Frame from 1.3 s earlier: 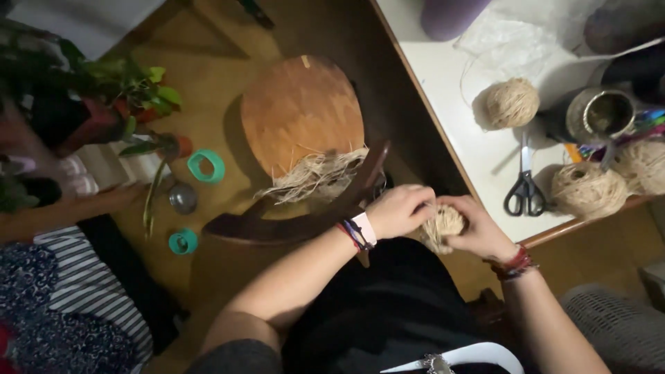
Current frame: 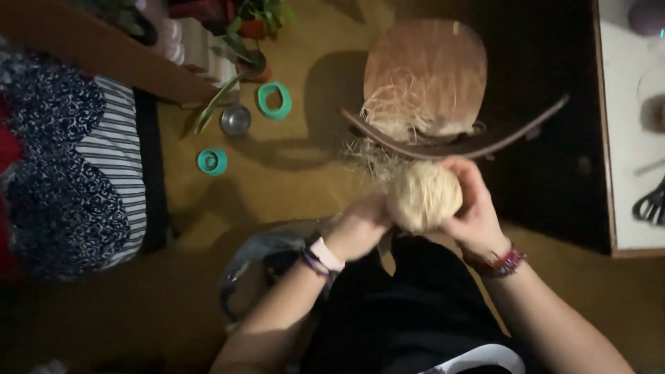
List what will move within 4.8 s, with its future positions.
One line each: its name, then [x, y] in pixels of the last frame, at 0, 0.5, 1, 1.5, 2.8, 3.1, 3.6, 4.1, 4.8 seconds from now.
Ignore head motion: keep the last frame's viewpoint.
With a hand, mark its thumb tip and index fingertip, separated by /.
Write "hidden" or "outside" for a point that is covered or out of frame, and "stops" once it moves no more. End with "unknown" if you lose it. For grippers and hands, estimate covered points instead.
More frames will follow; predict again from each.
ball of beige twine: [424, 195] [342, 160] [392, 87] [443, 99] [595, 198] [624, 175] [450, 236] [379, 236] [373, 221]
left hand: [402, 211]/[399, 209] [328, 150]/[331, 137] [348, 53]/[339, 59] [453, 41]/[434, 53] [612, 165]/[601, 170] [519, 210]/[517, 216] [416, 221]/[426, 219] [359, 202]/[366, 199] [359, 196]/[353, 204]
right hand: [431, 214]/[444, 160] [356, 169]/[335, 130] [377, 110]/[387, 69] [449, 116]/[453, 70] [596, 217]/[601, 168] [621, 188]/[652, 167] [453, 254]/[460, 202] [392, 248]/[374, 203] [380, 226]/[363, 196]

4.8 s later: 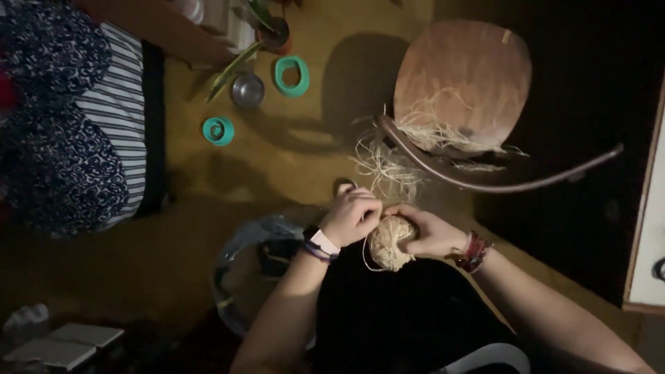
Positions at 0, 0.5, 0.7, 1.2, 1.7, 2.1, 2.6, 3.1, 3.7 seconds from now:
ball of beige twine: [392, 242] [360, 163] [375, 142] [563, 117] [575, 157] [619, 139] outside [658, 175] outside
loose skein of beige twine: [421, 145] [430, 142] [433, 150] [446, 158] [405, 137] stops
left hand: [381, 213]/[374, 220] [360, 132]/[364, 133] [395, 89]/[398, 97] [510, 103]/[514, 111] [563, 125]/[557, 134] outside/[647, 125] outside/[664, 174] [639, 131]/[635, 134] [541, 180]/[540, 183]
right hand: [399, 250]/[385, 214] [371, 162]/[367, 133] [382, 148]/[382, 114] [566, 126]/[598, 115] [594, 168]/[580, 119] [600, 159]/[639, 122] outside outside/[657, 146] outside

